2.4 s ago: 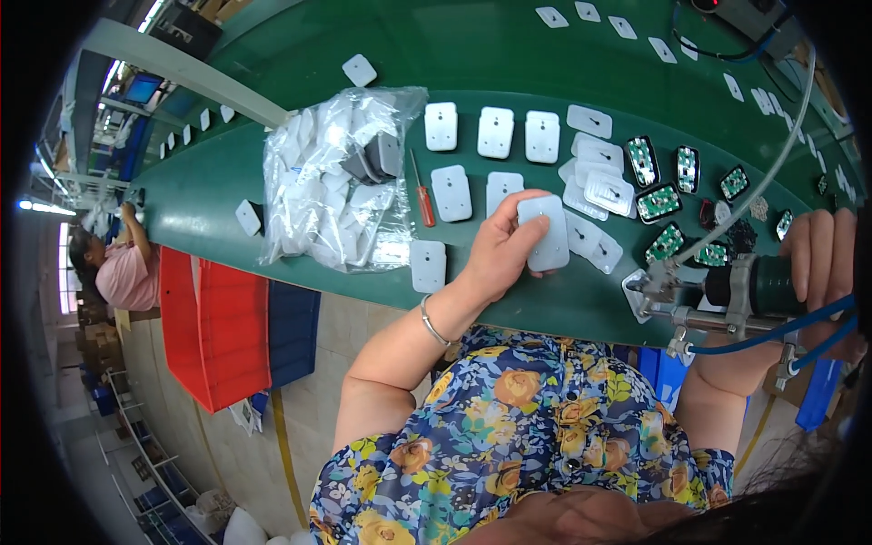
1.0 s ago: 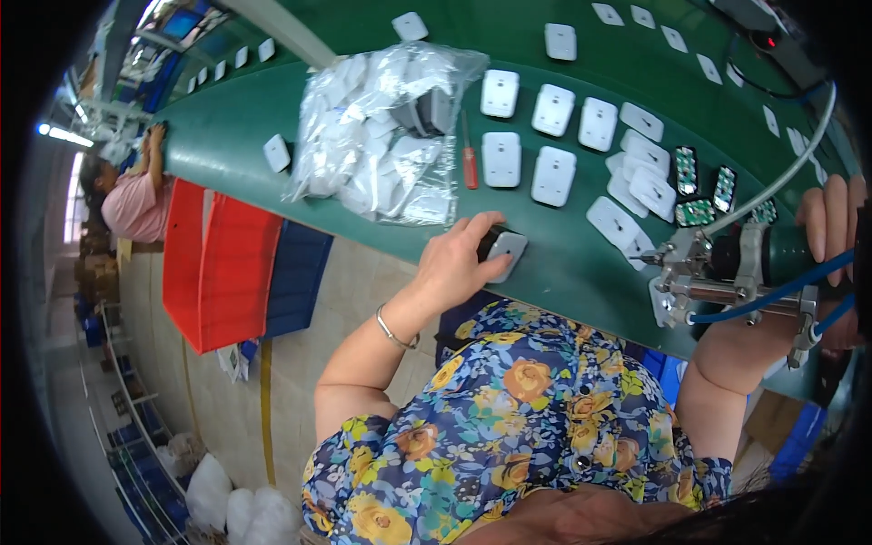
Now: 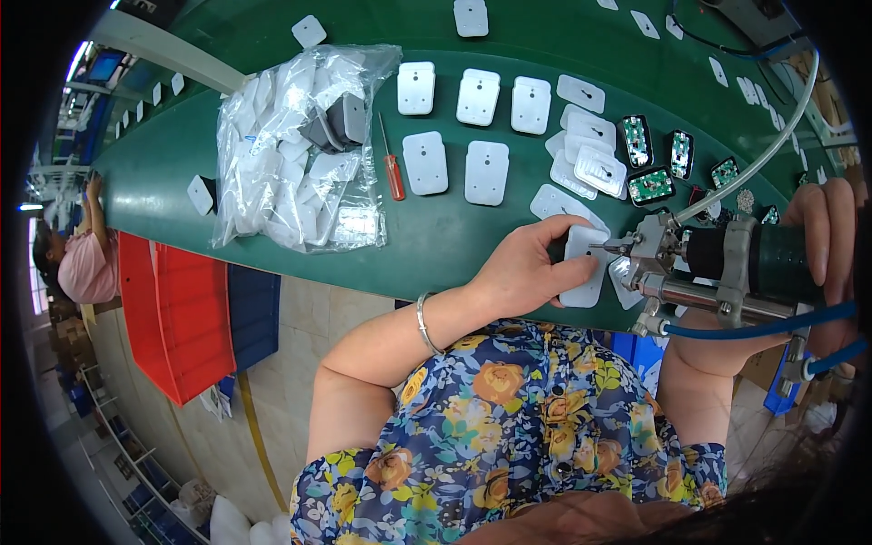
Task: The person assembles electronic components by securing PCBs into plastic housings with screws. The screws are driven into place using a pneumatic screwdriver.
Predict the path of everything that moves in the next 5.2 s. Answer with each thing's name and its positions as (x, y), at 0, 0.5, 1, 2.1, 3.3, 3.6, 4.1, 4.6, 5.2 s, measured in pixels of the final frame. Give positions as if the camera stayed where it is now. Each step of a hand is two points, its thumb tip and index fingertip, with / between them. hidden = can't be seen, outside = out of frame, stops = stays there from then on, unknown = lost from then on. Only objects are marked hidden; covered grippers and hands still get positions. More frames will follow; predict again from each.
pneumatic screwdriver: hidden hidden hidden (756, 279) (749, 303) (793, 296) (780, 280) (765, 263) (758, 274)
white and black housing: (583, 266) (548, 249) (585, 247) (571, 241) (536, 226) (524, 68) (505, 15) (462, 38) (462, 38)
white and black housing: (425, 163) (425, 163) (425, 163) (425, 163) (425, 163) (425, 163) (425, 163) (429, 171) (551, 275)
left hand: (599, 263)/(603, 236) (556, 246)/(558, 217) (596, 238)/(601, 214) (564, 229)/(567, 206) (550, 214)/(547, 178) (523, 71)/(508, 48) (510, 31)/(486, 6) (444, 181)/(427, 146) (566, 278)/(570, 233)

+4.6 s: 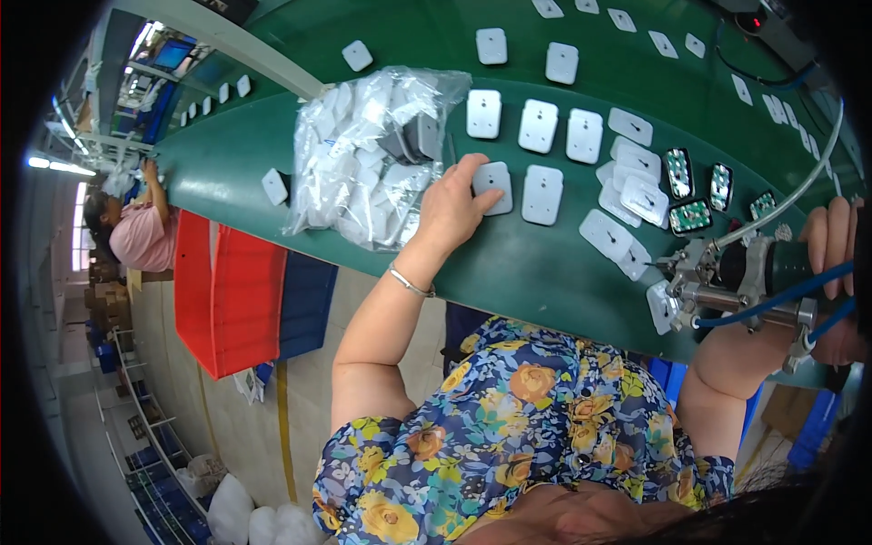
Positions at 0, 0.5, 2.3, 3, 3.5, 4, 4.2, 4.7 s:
pneumatic screwdriver: (763, 268) (762, 283) (761, 323) (756, 313) (752, 306) (742, 313) (726, 306) (765, 326)
white and black housing: (492, 188) (588, 285) (615, 269) (604, 266) (614, 270) (614, 274) (611, 272) (567, 225)
left hand: (503, 199)/(490, 167) (604, 293)/(611, 254) (618, 261)/(627, 247) (623, 260)/(626, 249) (617, 257)/(627, 246) (623, 260)/(632, 247) (619, 255)/(628, 245) (577, 216)/(579, 190)

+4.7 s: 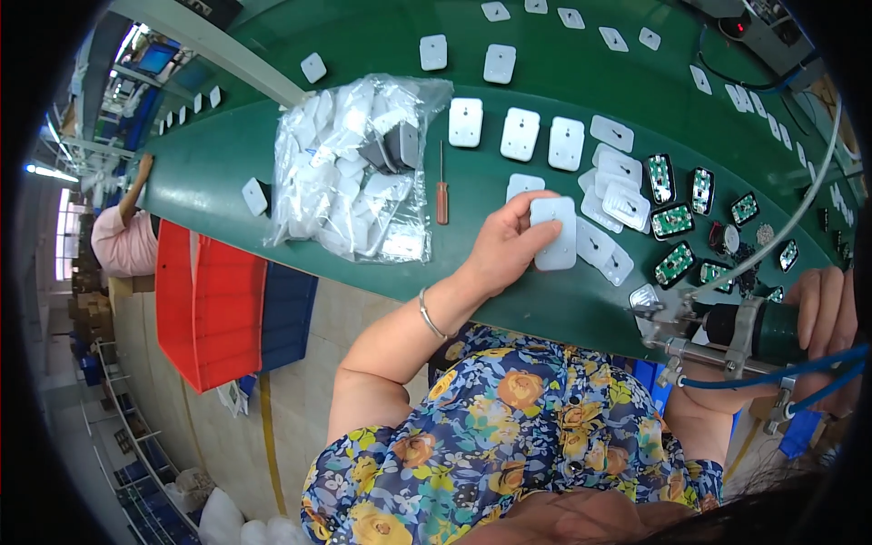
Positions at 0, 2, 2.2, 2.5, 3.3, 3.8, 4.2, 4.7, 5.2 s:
pneumatic screwdriver: (752, 327) (780, 303) (778, 297) (654, 253) (695, 278) (682, 275) (654, 268) (692, 281) (669, 288)
white and black housing: (553, 233) (518, 62) stops
white and black housing: (525, 188) (599, 290) (596, 290) (592, 282) (591, 270) (595, 275) (592, 269) (604, 276) (603, 278)
left hand: (561, 224)/(563, 198) (614, 297)/(623, 264) (612, 296)/(619, 263) (609, 290)/(611, 256) (602, 265)/(603, 244) (608, 268)/(605, 249) (600, 262)/(596, 243) (605, 265)/(613, 250) (606, 264)/(612, 250)

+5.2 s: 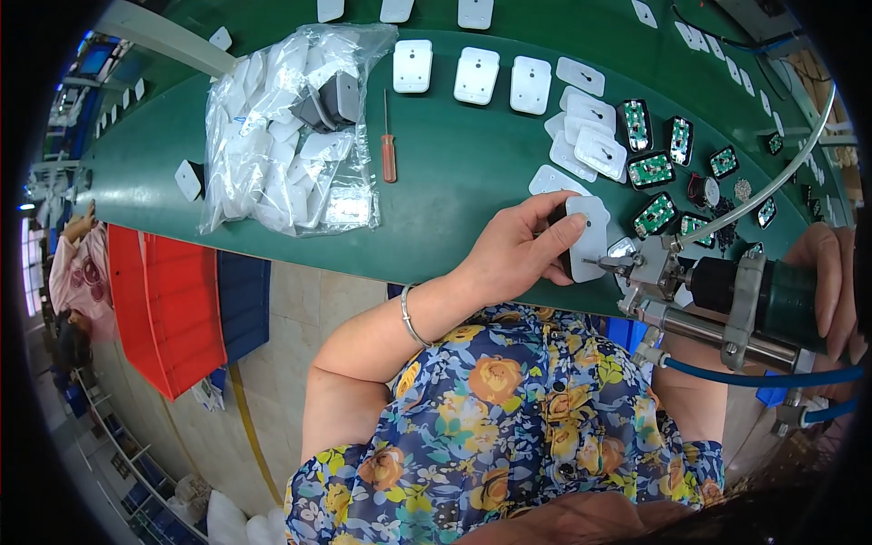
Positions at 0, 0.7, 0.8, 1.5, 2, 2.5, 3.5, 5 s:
pneumatic screwdriver: (753, 290) (828, 315) (860, 310) (827, 241) (858, 222) stops
white and black housing: (587, 238) (521, 198) (526, 128) (550, 13) (554, 4) stops
flat white plastic cover: hidden outside outside outside outside outside outside (471, 117)
flat white plastic cover: hidden hidden outside outside outside outside outside (512, 44)
left hand: (589, 221)/(593, 204) (533, 181)/(535, 161) (534, 111)/(530, 92) (558, 5)/outside outside outside outside (463, 137)/(437, 74)

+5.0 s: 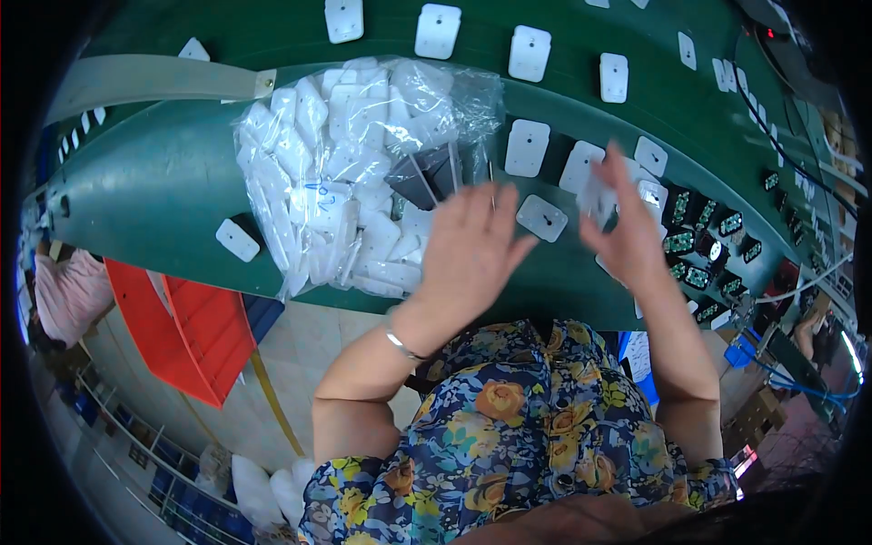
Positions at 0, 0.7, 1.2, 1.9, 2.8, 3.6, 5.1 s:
white and black housing: (613, 78) (613, 78) (613, 78) (613, 78) (613, 78) (613, 78) (532, 52)
flat white plastic cover: (595, 198) (559, 249) stops
flat white plastic cover: hidden outside outside hidden (524, 220) (497, 233) (497, 233)
flat white plastic cover: outside outside outside (581, 201) (557, 242) stops
flat white plastic cover: outside outside outside outside outside outside (510, 219)
flat white plastic cover: (687, 50) (687, 50) (687, 50) (687, 50) (687, 50) (651, 39) (576, 240)
left hand: (533, 244)/(519, 188) outside outside outside (521, 245)/(550, 219) outside (534, 60)/(525, 25)
right hand: (596, 217)/(621, 145) (621, 137)/(643, 105) (572, 7)/outside (593, 234)/(630, 172) (644, 179)/(661, 156) (642, 40)/(678, 45) (585, 262)/(596, 238)

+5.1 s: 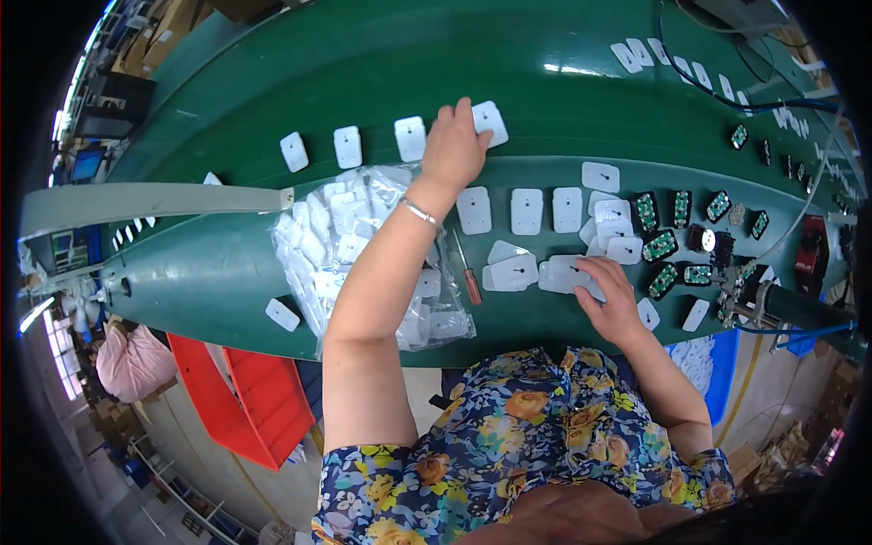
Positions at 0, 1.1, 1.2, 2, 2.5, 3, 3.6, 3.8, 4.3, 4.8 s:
pneumatic screwdriver: (788, 305) (788, 305) (801, 294) (712, 353) (714, 341) (698, 381) (719, 347) (714, 360) (710, 366) (725, 361)
white and black housing: (489, 124) (498, 184) stops
white and black housing: (567, 210) (578, 211) (573, 218) (607, 344) (615, 341) (616, 339) (599, 339) (607, 336) (614, 341) (595, 332)
left hand: (492, 130)/(476, 103) (574, 203)/(579, 171) (572, 205)/(576, 176) (612, 333)/(615, 310) (623, 330)/(623, 306) (623, 328)/(622, 303) (603, 323)/(605, 302) (608, 318)/(613, 299) (612, 318)/(619, 306) (595, 311)/(598, 294)
right hand: (586, 290)/(588, 265) (810, 373)/(839, 337) (821, 346)/(849, 271) (785, 385)/(781, 365) (770, 367)/(773, 357) (721, 438)/(732, 422) (790, 375)/(795, 359) (783, 394)/(787, 380) (787, 400)/(785, 387) (798, 404)/(791, 396)

